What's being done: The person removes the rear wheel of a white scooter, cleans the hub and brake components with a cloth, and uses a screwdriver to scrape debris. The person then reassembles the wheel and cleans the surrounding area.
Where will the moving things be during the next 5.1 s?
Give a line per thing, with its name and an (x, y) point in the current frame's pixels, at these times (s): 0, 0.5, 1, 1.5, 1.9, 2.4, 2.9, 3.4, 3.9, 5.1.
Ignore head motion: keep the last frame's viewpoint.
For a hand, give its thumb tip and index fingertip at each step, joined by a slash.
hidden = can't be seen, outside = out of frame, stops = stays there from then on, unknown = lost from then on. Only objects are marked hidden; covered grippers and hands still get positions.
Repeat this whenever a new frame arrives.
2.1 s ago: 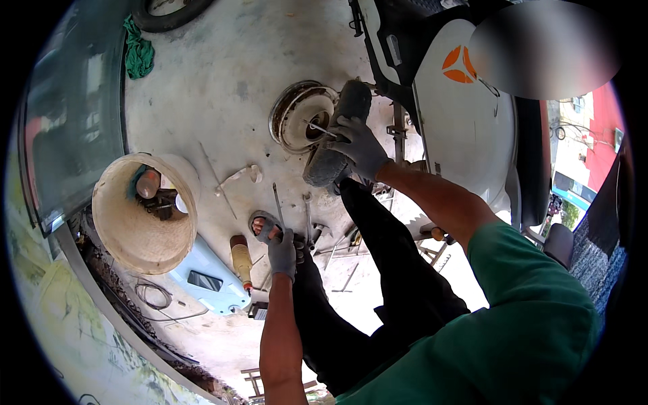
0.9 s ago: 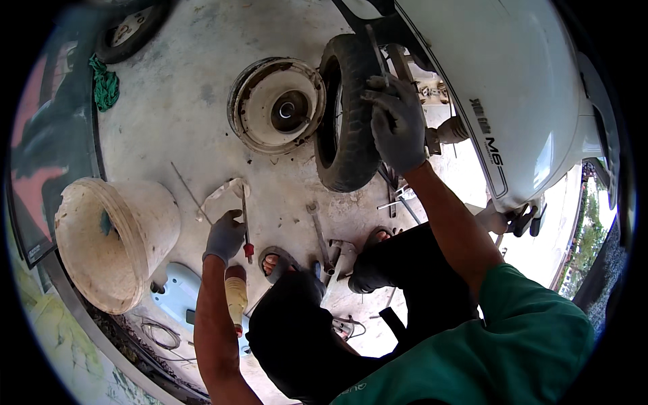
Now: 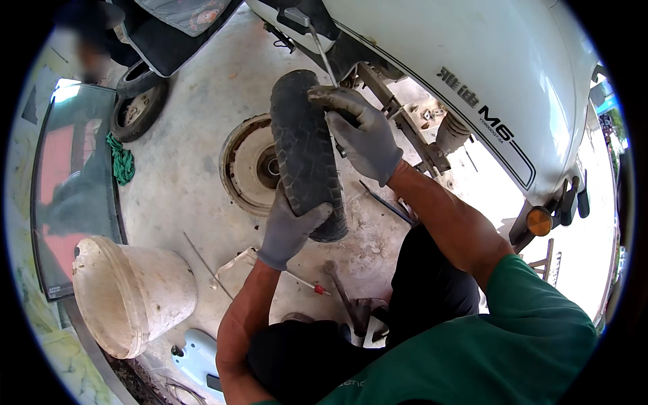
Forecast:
worn black scooter tire: (307, 154) (294, 152) (328, 198) (221, 211) (213, 215) (74, 301) hidden outside (120, 377) (133, 361)
black-handled screwdriver: (330, 76) (349, 120) (360, 131) (335, 135) (338, 137) (337, 146) (310, 156) (296, 166) (298, 175) (246, 225)
left hand: (328, 204)/(306, 171) (266, 192)/(260, 168) (301, 271)/(285, 213) (143, 313)/(145, 259) (120, 303)/(121, 254) (57, 335)/(32, 289) unknown
right hand: (330, 119)/(315, 101) (349, 139)/(337, 134) (353, 145)/(349, 144) (328, 145)/(323, 145) (333, 145)/(328, 146) (332, 143)/(324, 145) (302, 154)/(297, 154) (291, 173)/(289, 174) (295, 189)/(295, 188) (263, 255)/(260, 250)

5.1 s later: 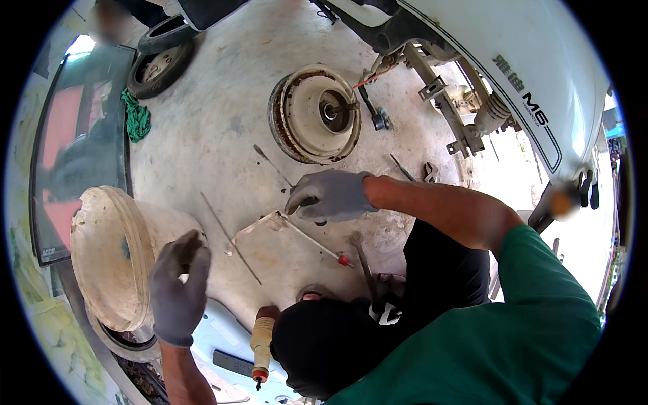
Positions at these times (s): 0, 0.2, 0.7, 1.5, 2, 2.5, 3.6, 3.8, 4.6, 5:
rusty white wheel hub: (315, 114) (315, 114) (315, 114) (310, 116) (316, 133) (323, 137) (322, 137) (321, 139) (329, 131) (336, 130)
black-handled screwdriver: (286, 180) (267, 201) (247, 202) (272, 214) (280, 213) (304, 194) (287, 157) (290, 150) (300, 147) (290, 148)
left hand: (200, 252)/(192, 233) (267, 226)/(262, 211) (256, 204)/(268, 196) (273, 211)/(279, 204) (283, 216)/(280, 198) (307, 211)/(303, 187) (289, 161)/(291, 139) (291, 155)/(291, 133) (294, 168)/(300, 151) (303, 135)/(299, 132)
right hand: (303, 213)/(296, 209) (293, 236)/(285, 229) (286, 234)/(289, 231) (285, 140)/(292, 136) (318, 178)/(329, 169) (330, 124)/(334, 108) (332, 138)/(332, 116) (333, 139)/(332, 117) (330, 142)/(331, 121) (328, 139)/(329, 120)

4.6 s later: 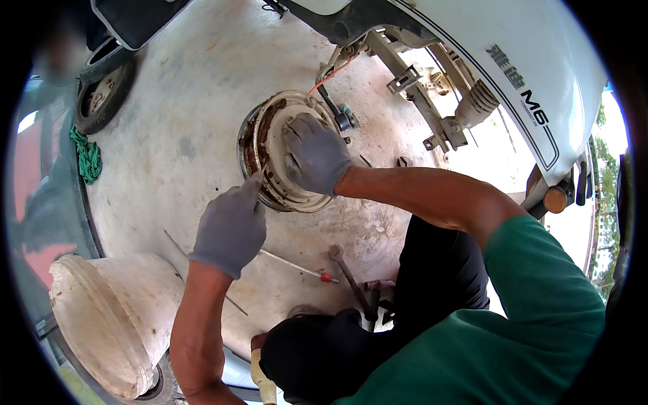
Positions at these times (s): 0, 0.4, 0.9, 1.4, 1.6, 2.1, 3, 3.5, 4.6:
rusty white wheel hub: (289, 151) (294, 149) (290, 152) (299, 151) (301, 149) (287, 154) (284, 157) (289, 153) (308, 154)
black-handled screwdriver: (258, 176) (247, 180) (233, 184) (214, 193) (243, 204) (271, 233) (256, 206) (234, 176) (189, 272)
left hand: (255, 202)/(258, 179) (259, 161)/(255, 156) (242, 178)/(234, 149) (222, 193)/(212, 170) (249, 193)/(240, 169) (275, 242)/(267, 220) (263, 215)/(254, 193) (239, 187)/(234, 160) (200, 280)/(202, 272)
right hand: (291, 159)/(290, 134) (289, 156)/(287, 133) (288, 158)/(287, 135) (286, 158)/(286, 135) (291, 157)/(292, 138) (291, 156)/(290, 131) (294, 155)/(290, 131) (292, 156)/(290, 131) (288, 256)/(294, 240)

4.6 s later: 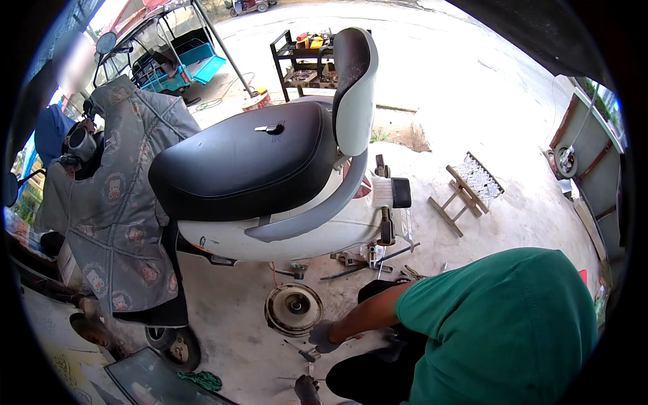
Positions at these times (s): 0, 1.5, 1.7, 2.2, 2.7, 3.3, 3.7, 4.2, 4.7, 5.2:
small slim metal hand tool: (269, 129) (269, 129) (269, 129) (269, 129) (269, 129) (269, 129) (269, 129) (249, 145) (247, 157) hidden
left hand: (309, 380)/(307, 377) (320, 392)/(318, 390) (354, 392)/(348, 390) (411, 335)/(401, 336) (410, 311)/(403, 312) (315, 241)/(305, 237) (329, 64)/(313, 71) (301, 84)/(287, 97) (302, 90)/(295, 107) (310, 111)/(313, 128)
right hand: (318, 348)/(318, 341) (516, 293)/(515, 301) (522, 275)/(519, 284) (532, 260)/(529, 265) (533, 256)/(531, 261) (522, 235)/(520, 241) (510, 230)/(508, 237) (527, 221)/(525, 228) (537, 211)/(535, 218) (473, 122)/(475, 127)

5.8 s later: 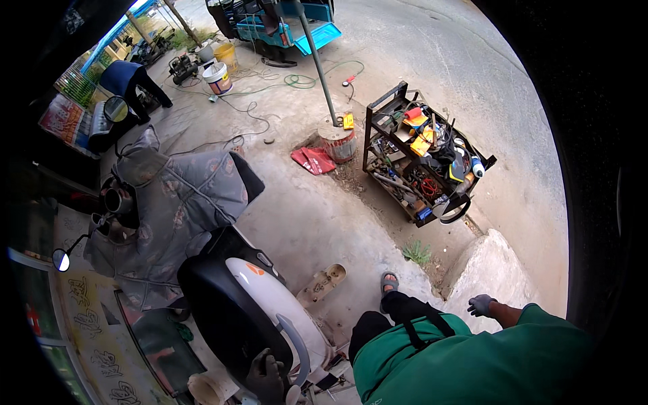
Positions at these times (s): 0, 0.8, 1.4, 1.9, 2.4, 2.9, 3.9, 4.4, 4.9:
small slim metal hand tool: hidden (249, 174) (215, 139) hidden hidden hidden hidden hidden hidden
left hand: (278, 356)/(275, 351) (251, 169)/(250, 165) (215, 129)/(217, 131) (195, 140)/(199, 141) (185, 136)/(187, 138) (178, 128)/(180, 130) (162, 109)/(164, 111) (161, 80)/(162, 82) (172, 69)/(173, 71)
right hand: (471, 300)/(469, 304) (408, 210)/(409, 215) (316, 119)/(316, 126) (303, 112)/(303, 118) (262, 78)/(264, 83) (231, 68)/(233, 72) (203, 59)/(204, 62) (204, 61)/(205, 64) (215, 39)/(214, 41)

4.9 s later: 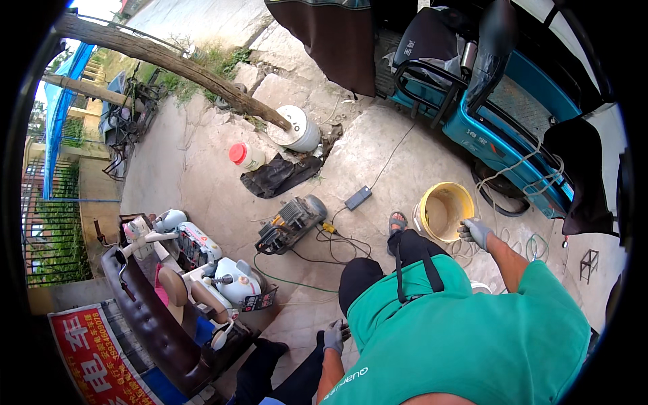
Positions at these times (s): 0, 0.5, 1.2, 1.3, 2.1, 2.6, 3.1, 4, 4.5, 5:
black cloth: (279, 175) (279, 175) (279, 175) (279, 173) (276, 161) (275, 113) (352, 56) (502, 193) (566, 271) (569, 339)
left hand: (339, 322)/(340, 321) (287, 223)/(288, 225) (299, 180)/(290, 176) (278, 183)/(268, 176) (233, 183)/(233, 188) (241, 116)/(242, 119) (312, 56)/(317, 54) (510, 176)/(509, 170) (572, 256)/(573, 242) (582, 333)/(586, 322)
right hand: (464, 220)/(460, 226) (475, 255)/(470, 259) (414, 322)/(407, 328) (430, 306)/(422, 314) (430, 243)/(424, 248) (430, 238)/(425, 239) (396, 105)/(379, 116) (447, 241)/(450, 230) (318, 333)/(319, 328) (356, 356)/(358, 350)

